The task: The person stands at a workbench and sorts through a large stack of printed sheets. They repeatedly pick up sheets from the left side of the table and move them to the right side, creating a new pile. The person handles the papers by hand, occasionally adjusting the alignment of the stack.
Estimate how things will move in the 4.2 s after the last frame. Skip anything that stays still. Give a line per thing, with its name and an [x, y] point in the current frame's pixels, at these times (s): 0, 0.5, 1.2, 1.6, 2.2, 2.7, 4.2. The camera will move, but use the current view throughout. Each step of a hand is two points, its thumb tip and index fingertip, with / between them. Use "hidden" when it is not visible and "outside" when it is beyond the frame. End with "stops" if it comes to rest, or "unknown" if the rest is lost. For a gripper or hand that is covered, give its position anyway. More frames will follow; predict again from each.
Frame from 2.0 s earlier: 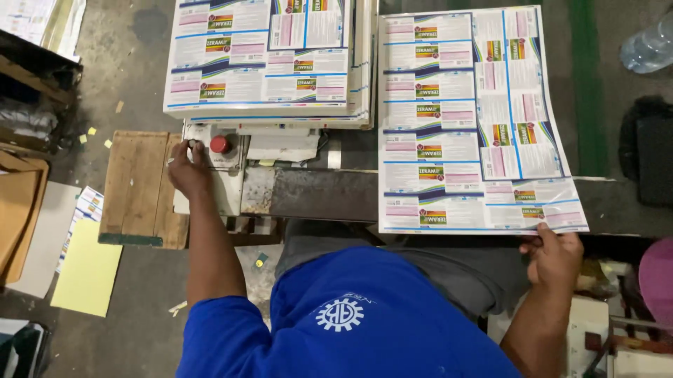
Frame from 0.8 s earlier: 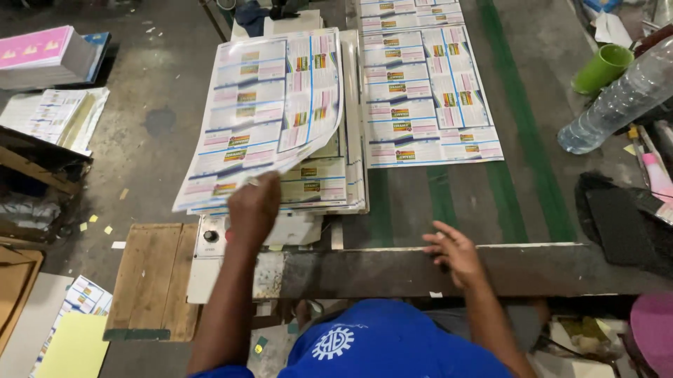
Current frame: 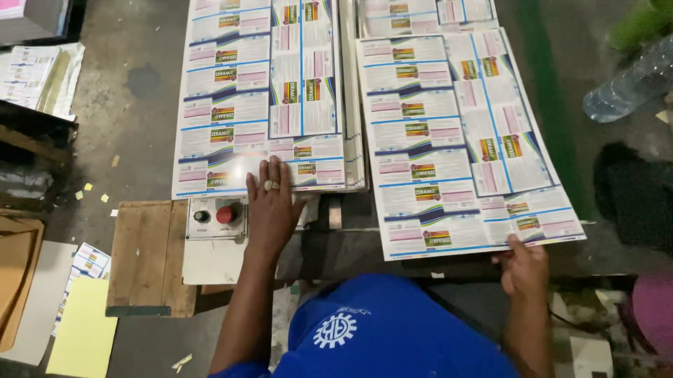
printed label sheet: [461, 142] [454, 124] [498, 67] [498, 67] [498, 67] hidden hidden
printed label sheet: [263, 89] [270, 93] [334, 130] [427, 139] [467, 148] [456, 101] [440, 49]
printed label sheet: hidden hidden [222, 101] [222, 101] [277, 102] [273, 96] [461, 157]
printed label sheet: hidden hidden hidden hidden hidden [320, 166] [272, 105]
left hand: [310, 197]/[281, 164] [294, 185]/[289, 168] [388, 220]/[386, 208] [331, 195]/[316, 169] [293, 178]/[292, 175] [275, 177]/[278, 170] [288, 178]/[286, 172]
right hand: [510, 236]/[510, 228] [491, 203]/[491, 197] [424, 223]/[419, 206] [501, 218]/[500, 210] [519, 238]/[519, 234] [504, 202]/[511, 194] [523, 249]/[520, 245]

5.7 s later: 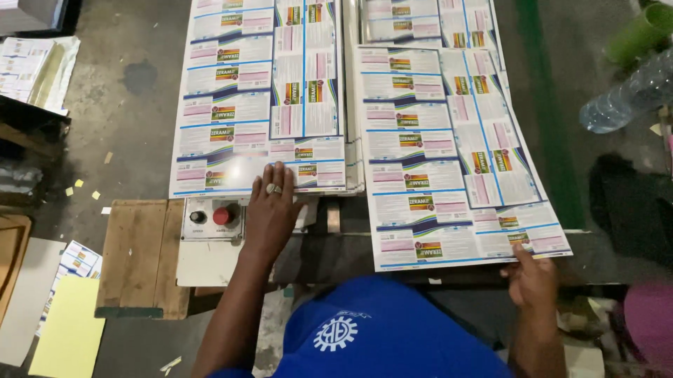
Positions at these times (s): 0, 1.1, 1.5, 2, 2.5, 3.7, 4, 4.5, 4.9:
printed label sheet: [454, 155] [445, 89] [445, 89] [445, 89] [445, 89] hidden hidden hidden hidden
printed label sheet: [263, 89] [281, 109] [345, 139] [428, 143] [465, 189] [487, 67] stops
printed label sheet: hidden [195, 95] [195, 95] [195, 95] [241, 97] [369, 139] [427, 138] [469, 166] [451, 138]
printed label sheet: hidden hidden hidden hidden [243, 100] [243, 100] [243, 100] [272, 93] [284, 103]
left hand: [305, 203]/[286, 169] [313, 196]/[316, 183] [406, 240]/[403, 217] [310, 197]/[276, 160] [292, 179]/[290, 168] [403, 235]/[400, 211] [330, 193]/[318, 169] [286, 176]/[287, 164] [304, 190]/[305, 179]
right hand: [515, 244]/[516, 238] [495, 217]/[496, 208] [417, 223]/[409, 213] [495, 229]/[497, 221] [524, 271]/[527, 266] [413, 219]/[407, 208] [488, 220]/[487, 213] [523, 262]/[524, 258] [505, 229]/[506, 224]

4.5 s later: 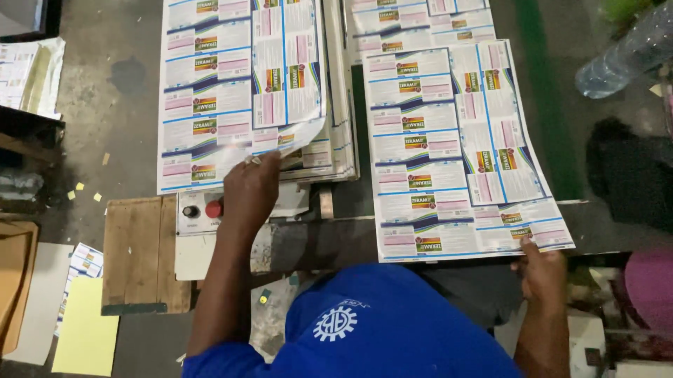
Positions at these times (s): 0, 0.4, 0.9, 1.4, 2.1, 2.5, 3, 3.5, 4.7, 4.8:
printed label sheet: [461, 149] [438, 122] [390, 60] [390, 60] [390, 60] [390, 60] hidden hidden hidden hidden
printed label sheet: [244, 84] [250, 94] [164, 96] [308, 144] [445, 161] [426, 122] outside stops
printed label sheet: hidden [142, 105] [142, 105] [142, 105] [218, 105] [234, 121] [247, 111] [366, 146] [437, 104] [434, 86]
printed label sheet: hidden hidden hidden hidden [151, 120] [151, 120] [151, 120] [151, 120] [226, 103] [208, 95]
left hand: [277, 167]/[277, 155] [296, 182]/[295, 170] [321, 190]/[321, 179] [351, 205]/[346, 183] [262, 171]/[261, 162] [282, 179]/[280, 173] [319, 189]/[319, 178] [325, 190]/[323, 174] [286, 175]/[283, 168] [283, 177]/[279, 169]
right hand: [525, 240]/[525, 236] [505, 209]/[506, 203] [472, 198]/[475, 187] [438, 206]/[435, 201] [527, 249]/[525, 241] [501, 197]/[499, 191] [446, 205]/[446, 190] [467, 206]/[463, 201] [494, 184]/[491, 183] [498, 184]/[499, 177]

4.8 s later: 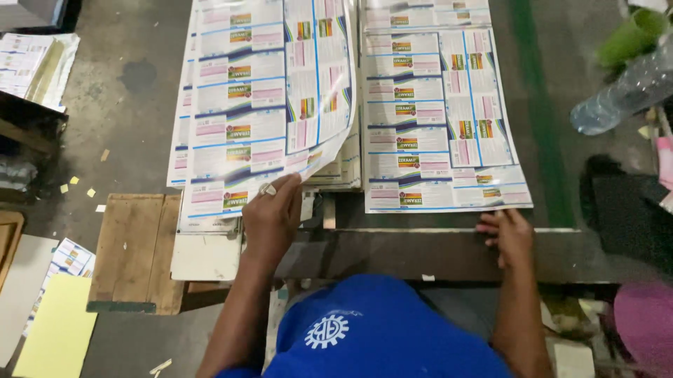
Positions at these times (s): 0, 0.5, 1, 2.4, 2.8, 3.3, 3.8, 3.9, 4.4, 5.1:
printed label sheet: [442, 121] [443, 96] [443, 96] hidden hidden hidden hidden hidden hidden hidden
printed label sheet: [268, 110] [343, 141] [444, 158] [445, 94] [445, 94] [445, 94] hidden hidden hidden hidden
printed label sheet: [181, 105] [181, 105] [181, 105] [322, 138] [384, 154] [451, 170] [443, 152] [444, 139] [441, 65] [441, 65]
printed label sheet: hidden hidden hidden [230, 110] [230, 110] [285, 105] [305, 116] [301, 115] [357, 132] [448, 157]
left hand: [302, 192]/[300, 184] [403, 249]/[405, 225] [315, 204]/[296, 169] [396, 243]/[394, 221] [316, 201]/[303, 170] [286, 182]/[284, 171] [299, 192]/[297, 186] [300, 193]/[298, 185] [379, 226]/[379, 215] [306, 201]/[287, 169]
right hand: [497, 216]/[497, 209] [419, 230]/[411, 218] [510, 252]/[509, 246] [414, 239]/[407, 226] [492, 237]/[491, 229] [529, 270]/[528, 263] [508, 237]/[506, 231] [505, 223]/[502, 217] [429, 237]/[426, 220] [513, 251]/[512, 246]

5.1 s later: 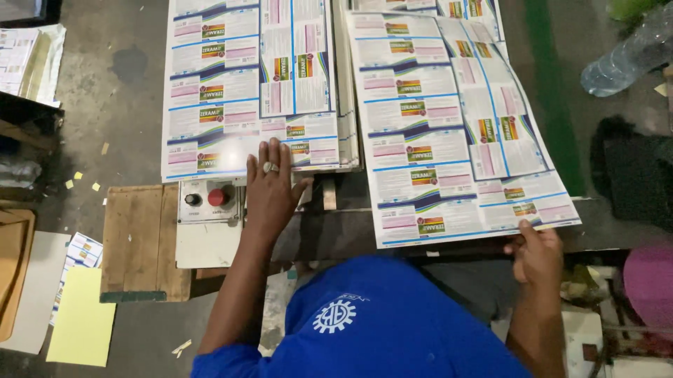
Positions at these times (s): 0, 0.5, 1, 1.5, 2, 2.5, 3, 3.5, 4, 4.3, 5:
printed label sheet: [454, 126] [461, 138] [450, 101] [419, 23] [419, 23] [419, 23] hidden hidden hidden hidden hidden
printed label sheet: [252, 73] [256, 89] [269, 96] [341, 119] [439, 127] [458, 140] [444, 99] outside stops
printed label sheet: hidden hidden [179, 90] [179, 90] [179, 90] [252, 90] [254, 98] [317, 129] [438, 132] [462, 154] [457, 112]
printed label sheet: hidden hidden hidden hidden hidden hidden [177, 93] [177, 93] [177, 93] [177, 93] [260, 95]
left hand: [305, 178]/[283, 145] [288, 157]/[289, 148] [308, 178]/[309, 167] [408, 222]/[405, 202] [317, 172]/[296, 142] [289, 150]/[288, 143] [302, 175]/[300, 166] [406, 217]/[406, 203] [315, 175]/[291, 142] [297, 175]/[291, 159] [301, 168]/[299, 162]
right hand: [523, 221]/[522, 216] [520, 236]/[520, 230] [501, 189]/[500, 184] [423, 212]/[417, 198] [512, 216]/[512, 208] [519, 237]/[519, 230] [505, 192]/[504, 187] [427, 212]/[419, 198] [516, 218]/[515, 210] [532, 239]/[532, 233] [512, 194]/[512, 188]

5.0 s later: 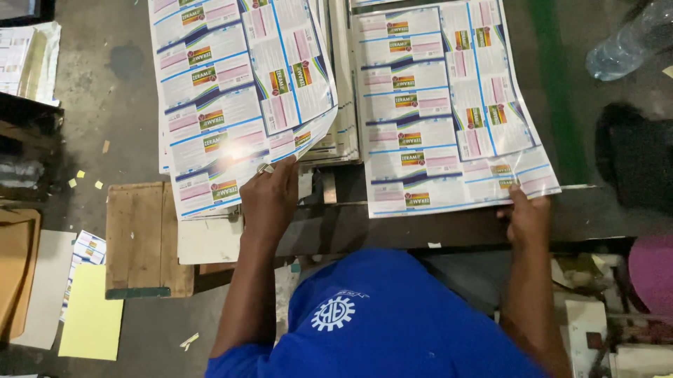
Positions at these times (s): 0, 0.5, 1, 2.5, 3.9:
printed label sheet: [450, 107] [398, 30] [398, 30] [398, 30] hidden
printed label sheet: [247, 94] [236, 106] [346, 136] [425, 73] [425, 73]
printed label sheet: [164, 131] [164, 131] [164, 131] [260, 106] [452, 134]
printed label sheet: hidden hidden hidden [150, 97] [242, 87]
left hand: [295, 166]/[293, 160] [324, 189]/[326, 176] [352, 204]/[350, 179] [319, 195]/[319, 184] [272, 162]/[272, 151]
right hand: [511, 185]/[511, 179] [466, 198]/[467, 184] [461, 199]/[459, 191] [480, 190]/[485, 179] [516, 233]/[513, 224]

